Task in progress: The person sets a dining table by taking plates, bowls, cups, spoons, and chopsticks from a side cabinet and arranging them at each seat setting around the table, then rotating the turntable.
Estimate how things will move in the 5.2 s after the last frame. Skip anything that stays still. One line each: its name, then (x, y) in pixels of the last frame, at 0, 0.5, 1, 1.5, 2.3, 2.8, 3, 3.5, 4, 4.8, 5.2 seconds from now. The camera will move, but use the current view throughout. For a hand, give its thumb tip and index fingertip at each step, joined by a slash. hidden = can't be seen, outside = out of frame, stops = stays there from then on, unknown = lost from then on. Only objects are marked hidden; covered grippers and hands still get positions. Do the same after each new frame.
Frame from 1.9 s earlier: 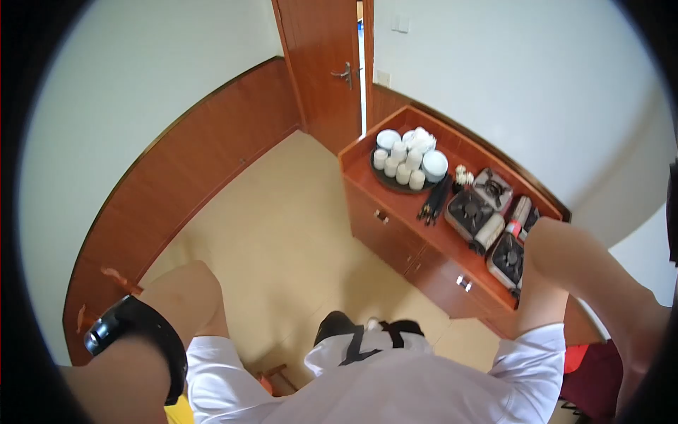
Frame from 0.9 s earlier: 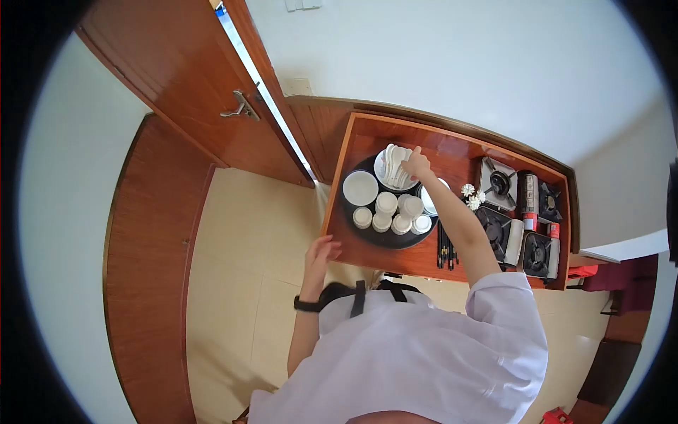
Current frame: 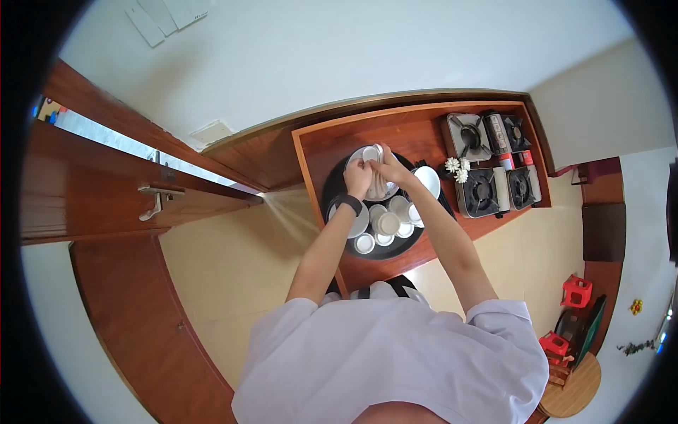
bunch of white ceramic spoons: (373, 170) (378, 159) (422, 147) (412, 138) (421, 136) (421, 136) (421, 136) (421, 136) hidden hidden hidden
plate with pale blue ring pattern: (373, 176) (373, 176) (373, 176) (376, 173) (374, 173) (377, 158) (395, 154) (426, 283) (438, 384) outside outside
left hand: (368, 161)/(365, 163) (378, 158)/(382, 150) (357, 158)/(346, 147) (361, 164)/(349, 164) (366, 162)/(361, 162) (360, 146)/(366, 147) (373, 138)/(379, 140) (411, 277)/(388, 261) (415, 392)/(407, 379) outside outside
right hand: (371, 161)/(381, 141) (374, 149)/(382, 137) (413, 139)/(418, 125) (412, 140)/(417, 123) (381, 164)/(384, 154) (385, 146)/(385, 143) (403, 136)/(392, 130) (426, 259)/(410, 251) (433, 386)/(418, 377) outside outside

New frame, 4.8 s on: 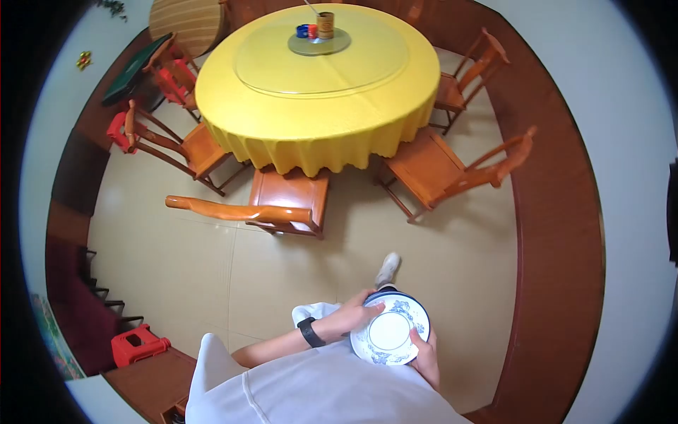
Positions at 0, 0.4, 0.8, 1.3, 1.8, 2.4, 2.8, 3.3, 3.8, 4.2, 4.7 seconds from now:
plate with pale blue ring pattern: (389, 330) (412, 181) (366, 113) (351, 111) (355, 107) (402, 98) (399, 92) stops
blue floral plate: hidden hidden hidden hidden hidden (345, 106) (293, 118) (299, 114) stops
blue floral plate: hidden hidden hidden hidden hidden hidden (352, 108) (355, 101) (413, 68) (425, 70) (422, 60)
blue floral plate: hidden hidden hidden hidden hidden hidden hidden hidden (353, 103) (349, 105) (261, 96)
left hand: (385, 304)/(384, 297) (397, 155)/(389, 158) (355, 96)/(353, 99) (338, 98)/(336, 102) (333, 98)/(331, 105) (330, 103)/(326, 108) (284, 123)/(282, 129) (295, 118)/(290, 126) (343, 107)/(336, 112) (337, 110)/(333, 114) (260, 104)/(261, 107)
right hand: (413, 327)/(414, 314) (428, 166)/(425, 157) (375, 101)/(376, 99) (357, 100)/(359, 98) (366, 94)/(368, 93) (413, 89)/(414, 91) (402, 85)/(408, 86) (368, 95)/(373, 100) (423, 73)/(421, 76) (425, 80)/(423, 83) (397, 81)/(402, 88)

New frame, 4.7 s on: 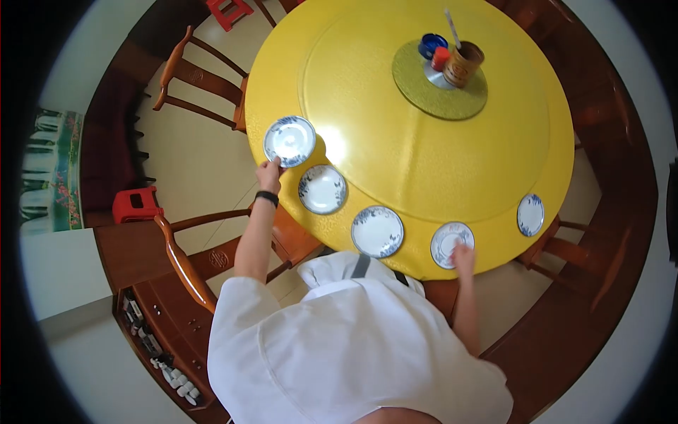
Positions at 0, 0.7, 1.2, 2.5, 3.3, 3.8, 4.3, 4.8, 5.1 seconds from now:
blue floral plate: (289, 142) (271, 99) stops
blue floral plate: (377, 231) (381, 236) (459, 200) (466, 188) stops
blue floral plate: hidden hidden (376, 230) (366, 147) stops
blue floral plate: hidden hidden hidden (378, 231) (516, 181) (519, 175) stops
blue floral plate: hidden hidden hidden hidden (373, 227) (317, 122) (331, 80) (331, 74) (331, 73)
left hand: (278, 157)/(278, 161) (270, 114)/(270, 127) (360, 229)/(348, 229) (346, 154)/(343, 171) (352, 225)/(346, 224) (297, 134)/(298, 134) (319, 92)/(318, 93) (322, 84)/(321, 93) (301, 124)/(303, 131)
right hand: (458, 240)/(455, 252) (395, 248)/(398, 249) (462, 218)/(461, 217) (391, 237)/(402, 243) (510, 202)/(513, 197) (512, 187)/(516, 186) (515, 187)/(515, 189) (498, 255)/(495, 257) (436, 281)/(435, 281)

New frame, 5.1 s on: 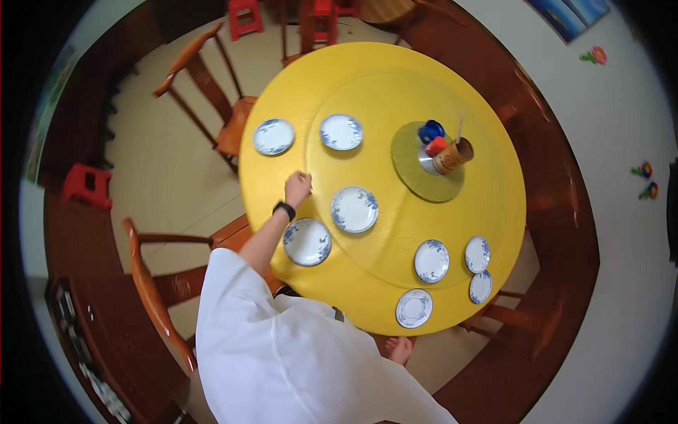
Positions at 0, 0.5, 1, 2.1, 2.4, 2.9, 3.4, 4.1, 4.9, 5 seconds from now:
left hand: (309, 176)/(307, 183) (249, 377)/(251, 377) (249, 403)/(251, 402) (120, 420)/(119, 423) (110, 409)/(107, 412) unknown
right hand: (401, 337)/(400, 337) (331, 319)/(333, 317) (271, 369)/(273, 363) (111, 385)/(109, 379) (105, 403)/(99, 398) (101, 404)/(98, 402) (102, 400)/(98, 396) (98, 378)/(99, 375) (95, 394)/(95, 387) (98, 398)/(97, 390)

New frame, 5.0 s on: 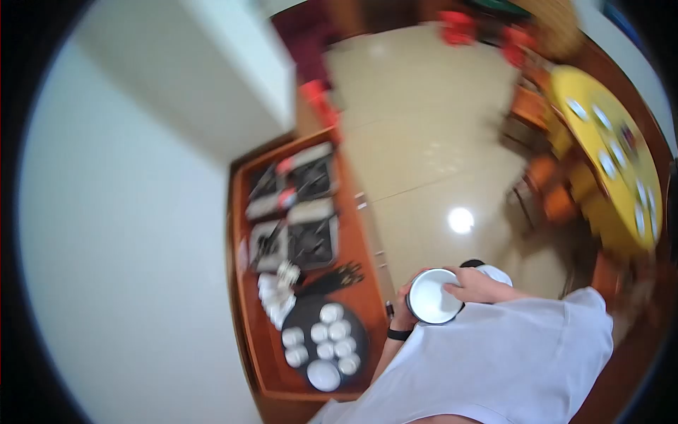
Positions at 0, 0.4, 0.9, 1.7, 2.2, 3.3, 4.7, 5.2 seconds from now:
white bowl: (435, 296) (549, 291) (620, 276) (642, 221) stops
white bowl: hidden hidden (586, 276) (625, 203) (628, 181) (635, 188) (641, 189) (641, 190)
left hand: (409, 285)/(431, 273) (540, 265)/(544, 272) (609, 256)/(604, 268) (635, 180)/(635, 194) (637, 161)/(636, 172) (640, 172)/(641, 182) (637, 173)/(639, 184) (646, 177)/(647, 186)
right hand: (450, 286)/(445, 271) (569, 290)/(566, 269) (624, 280)/(625, 270) (642, 226)/(645, 227) (640, 223)/(642, 225) (647, 185)/(647, 187) (648, 189)/(651, 192) (651, 185)/(653, 174)

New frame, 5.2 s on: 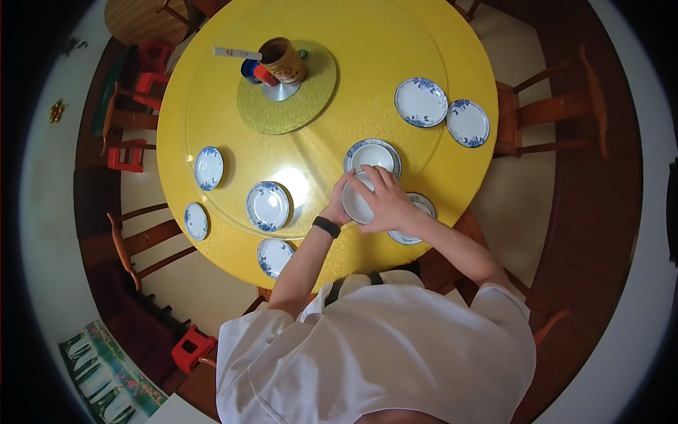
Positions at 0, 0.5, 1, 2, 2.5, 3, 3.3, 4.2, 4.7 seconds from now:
white bowl: (364, 197) (420, 93) (420, 97) (423, 100) (423, 100) (423, 100) (423, 100) hidden hidden
white bowl: hidden (361, 214) (352, 230) (452, 144) (470, 119) (471, 125) (471, 125) hidden hidden
left hand: (350, 169)/(371, 172) (349, 191)/(364, 189) (346, 218)/(355, 208) (405, 177)/(405, 165) (335, 280)/(303, 270) (345, 299)/(314, 294) (357, 331)/(357, 331) (393, 385)/(392, 383) outside
right hand: (365, 222)/(351, 175) (407, 107)/(426, 75) (409, 109)/(427, 80) (441, 160)/(454, 121) (458, 129)/(477, 104) (462, 136)/(486, 117) (365, 306)/(364, 299) (348, 419)/(346, 416) outside

